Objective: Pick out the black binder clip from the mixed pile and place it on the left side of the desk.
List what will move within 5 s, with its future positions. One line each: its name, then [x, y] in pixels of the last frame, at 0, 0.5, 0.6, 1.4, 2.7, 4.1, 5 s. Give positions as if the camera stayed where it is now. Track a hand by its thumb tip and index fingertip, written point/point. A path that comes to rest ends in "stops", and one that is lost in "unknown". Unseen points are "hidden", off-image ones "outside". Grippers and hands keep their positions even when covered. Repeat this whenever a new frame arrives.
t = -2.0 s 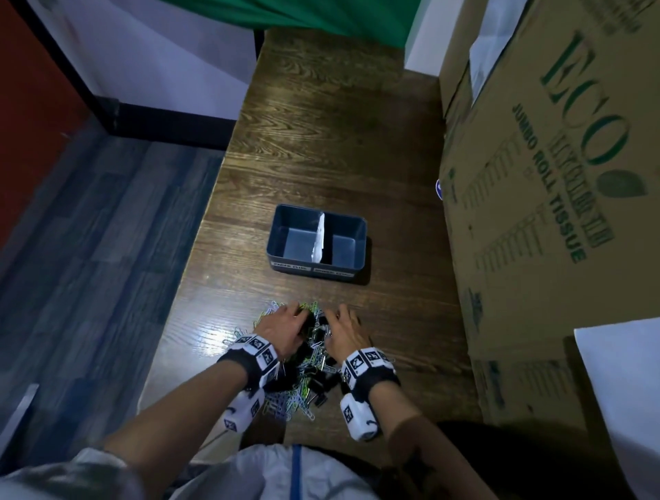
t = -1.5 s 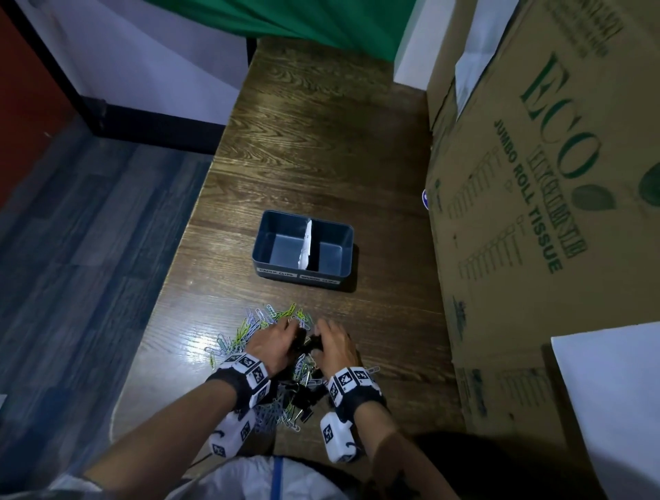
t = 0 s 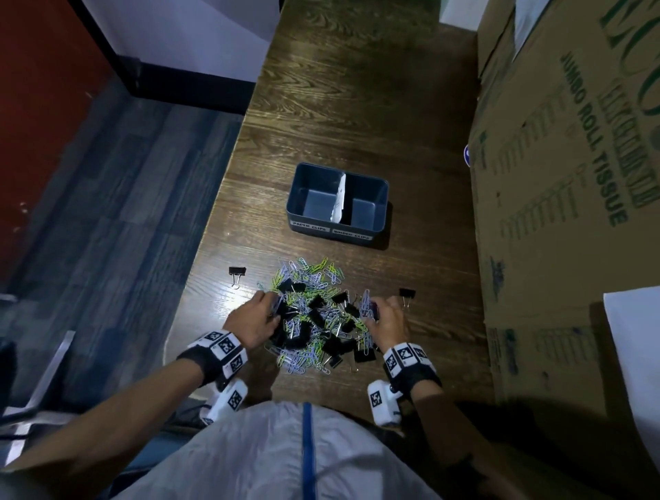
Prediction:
black binder clip: hidden hidden hidden [241, 293] hidden [229, 304] [229, 304]
bluish-black binder clip: [285, 285] [285, 285] [285, 285] [285, 285] [270, 270] [222, 278] [222, 278]
black binder clip: hidden [370, 312] [370, 315] [420, 298] [420, 310] stops
black binder clip: hidden hidden hidden hidden [354, 295] [427, 295] [427, 295]
left hand: [280, 316]/[276, 297] [322, 310]/[324, 294] [321, 306]/[326, 296] [239, 297]/[239, 297] [281, 279]/[276, 267] [303, 303]/[309, 287] [254, 255]/[257, 248]
right hand: [363, 321]/[368, 301] [361, 323]/[367, 308] [362, 323]/[369, 310] [413, 299]/[409, 295] [347, 298]/[348, 287] [343, 317]/[338, 300] [372, 297]/[370, 287]

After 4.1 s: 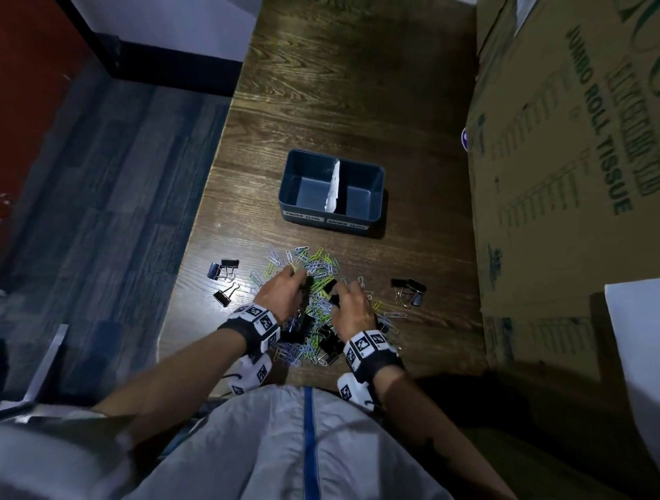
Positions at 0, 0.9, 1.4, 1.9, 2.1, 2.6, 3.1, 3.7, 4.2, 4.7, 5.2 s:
black binder clip: hidden hidden hidden hidden [293, 309] [224, 307] [215, 320] stops
black binder clip: hidden hidden hidden hidden hidden hidden hidden [279, 322] [279, 316] [254, 291] [233, 287]
black binder clip: hidden [369, 284] [421, 280] [416, 279] [416, 279] [416, 279] [416, 279] [416, 279] [416, 279] hidden hidden
black binder clip: [378, 332] [378, 332] [378, 332] [375, 333] [372, 332] [390, 317] [419, 295] [437, 308] stops
black binder clip: hidden hidden hidden hidden hidden hidden hidden hidden [341, 318] [425, 282] [427, 281]
left hand: [298, 295]/[304, 279] [246, 247]/[249, 240] [264, 287]/[265, 271] [285, 325]/[289, 301] [286, 322]/[285, 314] [232, 311]/[227, 307] [225, 326]/[216, 309] [275, 337]/[279, 312] [281, 327]/[287, 318] [254, 306]/[263, 283] [226, 300]/[235, 280]
right hand: [339, 308]/[334, 291] [368, 288]/[366, 278] [422, 284]/[421, 276] [373, 350]/[367, 322] [371, 347]/[364, 326] [375, 327]/[380, 310] [416, 310]/[416, 286] [321, 351]/[322, 314] [335, 326]/[332, 314] [417, 284]/[414, 275] [423, 291]/[424, 277]

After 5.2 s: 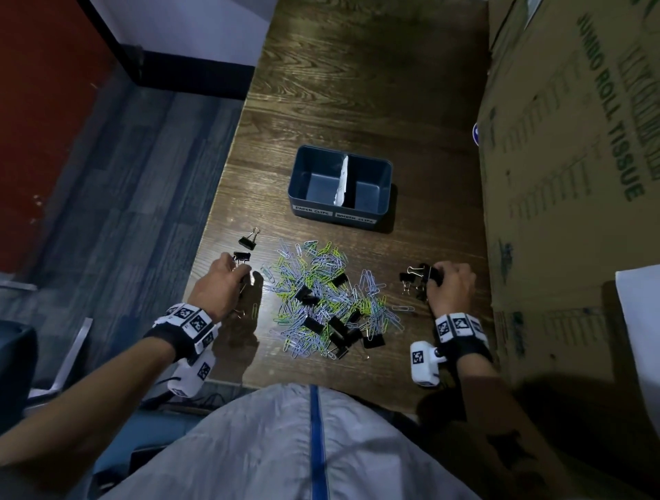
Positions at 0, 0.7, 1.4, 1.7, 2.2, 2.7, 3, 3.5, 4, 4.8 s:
black binder clip: hidden hidden hidden hidden [316, 307] [261, 275] stops
black binder clip: hidden hidden hidden hidden [349, 311] [421, 286] [417, 291] [410, 300] stops
black binder clip: hidden hidden hidden hidden hidden [354, 316] [354, 316] [360, 311] [367, 305] [406, 287]
left hand: [238, 291]/[246, 272] [287, 322]/[303, 286] [289, 327]/[301, 307] [304, 334]/[320, 313] [313, 315]/[316, 304] [256, 281]/[254, 270] [300, 296]/[299, 283] [315, 298]/[308, 287] [317, 318]/[327, 300] [308, 297]/[323, 283]
right hand: [432, 285]/[433, 271] [368, 320]/[376, 292] [358, 323]/[353, 304] [340, 337]/[335, 315] [344, 324]/[339, 306] [416, 296]/[418, 282] [380, 306]/[375, 293] [365, 326]/[350, 315] [357, 312]/[357, 301] [401, 294]/[394, 284]

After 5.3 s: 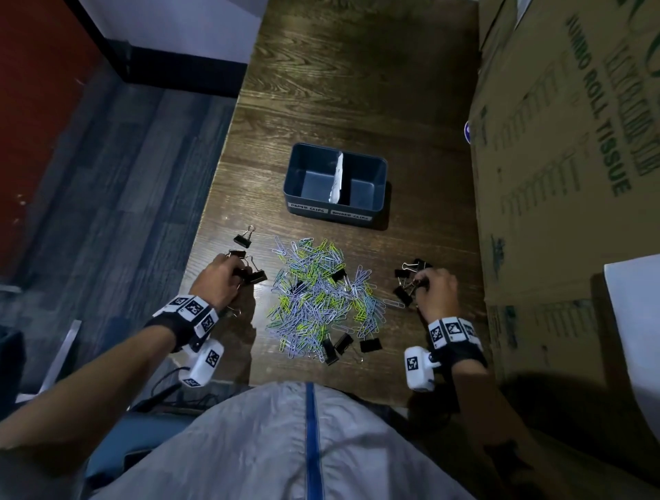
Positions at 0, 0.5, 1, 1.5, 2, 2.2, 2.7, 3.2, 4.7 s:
black binder clip: [343, 343] [343, 343] [343, 343] [343, 343] [343, 343] [343, 343] [342, 326] [334, 307] hidden
black binder clip: [370, 344] [370, 344] [363, 339] [351, 328] [353, 329] [354, 329] [357, 310] [406, 272] hidden
black binder clip: [338, 274] [338, 274] [338, 274] [338, 274] [338, 274] [338, 274] [338, 274] [338, 274] [349, 289]
left hand: [236, 281]/[239, 268] [290, 305]/[295, 284] [299, 300]/[299, 278] [290, 311]/[298, 311] [301, 296]/[306, 279] [318, 329]/[326, 312] [324, 341]/[337, 314] [325, 311]/[326, 309] [280, 292]/[304, 271]
right hand: [424, 292]/[415, 282] [369, 314]/[362, 299] [360, 353]/[355, 330] [357, 329]/[355, 329] [360, 343]/[349, 324] [349, 340]/[353, 333] [362, 319]/[366, 305] [414, 280]/[417, 272] [347, 297]/[346, 283]

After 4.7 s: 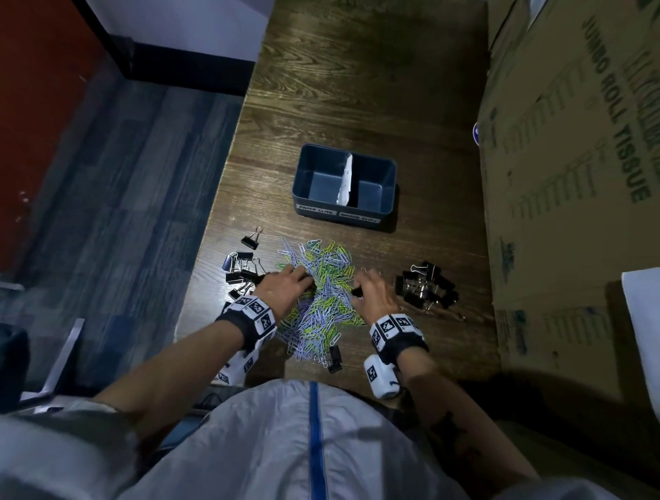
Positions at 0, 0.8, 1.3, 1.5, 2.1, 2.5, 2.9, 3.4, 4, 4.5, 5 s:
black binder clip: [307, 282] [257, 249] [249, 241] stops
black binder clip: [358, 292] [425, 276] hidden hidden hidden hidden hidden hidden hidden hidden hidden
black binder clip: [335, 357] [335, 357] [335, 357] [335, 356] [353, 335] [358, 336] [390, 310] [425, 289] hidden hidden hidden
left hand: [288, 294]/[312, 274] [252, 259]/[260, 247] [270, 288]/[277, 269] [296, 339]/[308, 323] [312, 350]/[326, 331] [338, 353]/[336, 330] [335, 359]/[353, 339] [342, 351]/[351, 331] [255, 275]/[248, 261] [313, 315]/[312, 277] [319, 308]/[308, 273]
right hand: [355, 300]/[354, 286] [424, 286]/[419, 274] [370, 311]/[371, 302] [334, 361]/[340, 345] [342, 352]/[349, 331] [351, 349]/[355, 338] [378, 313]/[386, 305] [422, 296]/[426, 285] [379, 324]/[379, 305] [362, 324]/[367, 302] [372, 301]/[391, 281]

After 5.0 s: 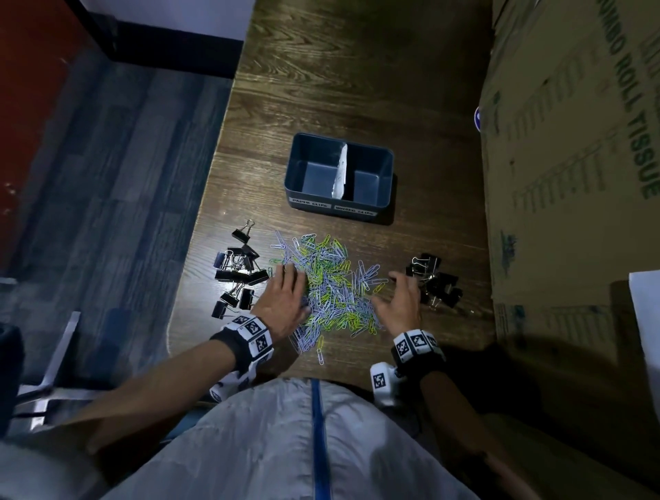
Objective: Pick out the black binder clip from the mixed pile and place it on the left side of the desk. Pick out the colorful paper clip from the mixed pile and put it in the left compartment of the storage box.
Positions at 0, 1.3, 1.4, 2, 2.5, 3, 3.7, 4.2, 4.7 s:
pile of colorful paper clips: [328, 289] [333, 283] [331, 282] [336, 303] [323, 309] [328, 305] [327, 295] [331, 297] [335, 301]
left hand: [314, 305]/[303, 268] [338, 292]/[319, 260] [334, 277]/[316, 249] [335, 305]/[334, 274] [300, 359]/[287, 342] [306, 328]/[301, 323] [295, 326]/[301, 314] [295, 344]/[309, 326] [306, 326]/[301, 282]
right hand: [369, 296]/[388, 275] [333, 265]/[350, 238] [330, 265]/[344, 239] [343, 302]/[345, 278] [342, 348]/[364, 297] [349, 332]/[359, 300] [342, 331]/[344, 327] [322, 338]/[328, 342] [350, 339]/[375, 285]

